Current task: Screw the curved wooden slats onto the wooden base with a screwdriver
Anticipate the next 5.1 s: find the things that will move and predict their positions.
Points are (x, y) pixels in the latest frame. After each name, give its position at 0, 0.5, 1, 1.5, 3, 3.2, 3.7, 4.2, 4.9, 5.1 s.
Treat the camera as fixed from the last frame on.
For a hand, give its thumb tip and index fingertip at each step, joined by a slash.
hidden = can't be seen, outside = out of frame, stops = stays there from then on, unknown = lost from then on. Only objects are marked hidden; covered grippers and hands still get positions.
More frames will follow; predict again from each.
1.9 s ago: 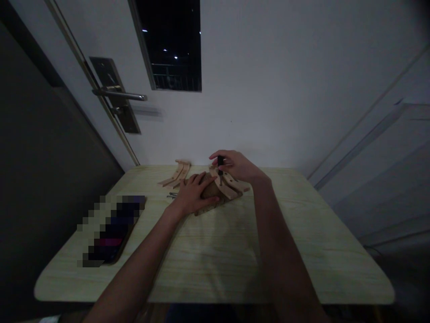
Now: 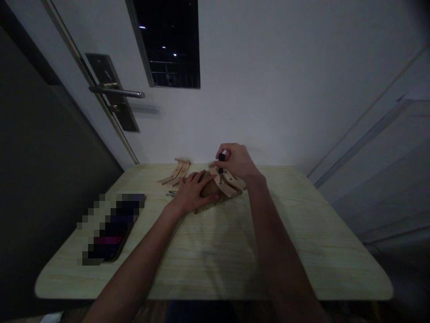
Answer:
right hand: (213, 164)/(217, 160) (217, 163)/(213, 158) (216, 164)/(209, 156) (210, 164)/(222, 160) (215, 162)/(220, 158) (216, 161)/(222, 159) (222, 159)/(215, 159) (216, 162)/(219, 158) (214, 162)/(216, 160) (219, 162)/(211, 160)

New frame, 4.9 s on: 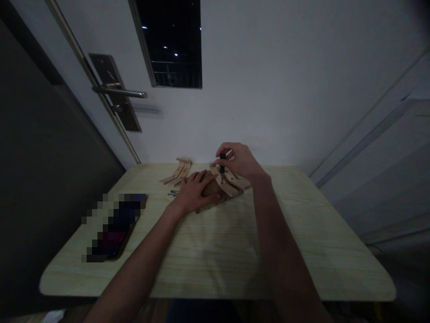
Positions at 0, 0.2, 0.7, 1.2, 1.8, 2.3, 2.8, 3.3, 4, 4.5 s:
right hand: (215, 162)/(217, 159) (220, 162)/(212, 159) (217, 164)/(219, 159) (213, 164)/(218, 157) (218, 168)/(206, 153) (214, 165)/(216, 156) (217, 166)/(211, 161) (214, 164)/(212, 157) (214, 163)/(211, 160) (215, 162)/(217, 159)

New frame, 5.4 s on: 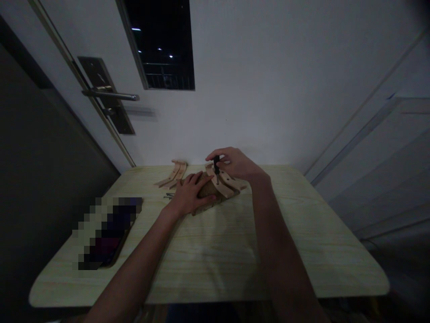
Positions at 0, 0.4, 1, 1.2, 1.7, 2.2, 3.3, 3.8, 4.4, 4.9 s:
right hand: (220, 164)/(207, 163) (217, 163)/(212, 158) (214, 163)/(222, 161) (213, 167)/(214, 161) (216, 162)/(206, 158) (210, 164)/(222, 164) (217, 163)/(210, 160) (212, 162)/(222, 161) (215, 162)/(208, 160) (215, 161)/(224, 162)

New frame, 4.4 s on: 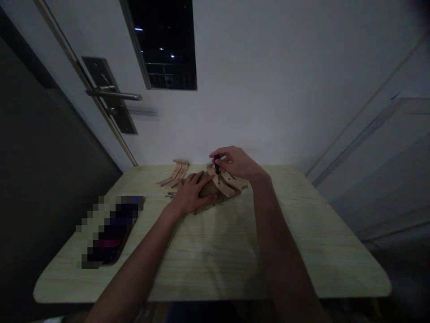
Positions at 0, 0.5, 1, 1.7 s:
right hand: (216, 161)/(209, 160) (216, 161)/(225, 161) (215, 166)/(215, 161) (213, 166)/(221, 164)

